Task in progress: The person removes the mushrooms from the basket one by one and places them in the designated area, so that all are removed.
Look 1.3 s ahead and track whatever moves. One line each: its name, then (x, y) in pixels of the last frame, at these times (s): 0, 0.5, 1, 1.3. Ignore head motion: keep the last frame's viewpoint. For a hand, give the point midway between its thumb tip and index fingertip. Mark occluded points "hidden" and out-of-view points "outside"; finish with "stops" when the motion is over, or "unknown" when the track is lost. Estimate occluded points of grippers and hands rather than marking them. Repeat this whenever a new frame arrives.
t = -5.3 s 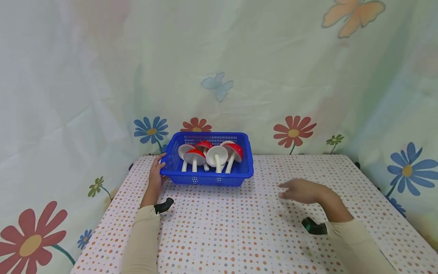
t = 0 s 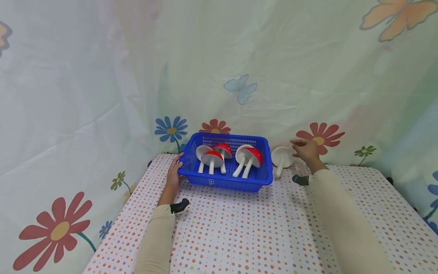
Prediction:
right hand: (302, 143) (284, 137) (262, 144) (250, 144)

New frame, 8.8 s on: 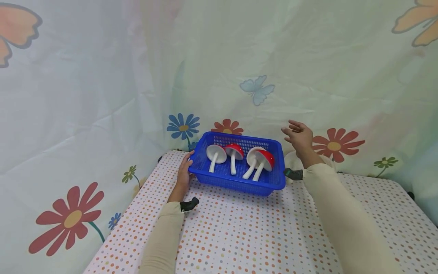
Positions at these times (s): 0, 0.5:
right hand: (296, 125) (272, 124)

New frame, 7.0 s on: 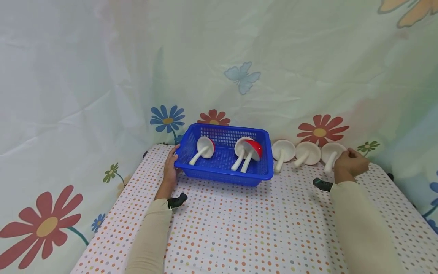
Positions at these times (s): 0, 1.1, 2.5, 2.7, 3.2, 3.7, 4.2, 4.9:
right hand: (359, 149) (352, 152) (341, 164) (338, 163) (340, 165) (349, 167) (347, 163) (336, 166)

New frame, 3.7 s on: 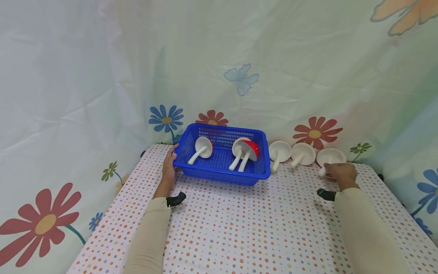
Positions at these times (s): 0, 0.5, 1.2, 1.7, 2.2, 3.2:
right hand: (343, 168) (340, 164) (330, 166) (339, 167) (352, 154) (248, 126)

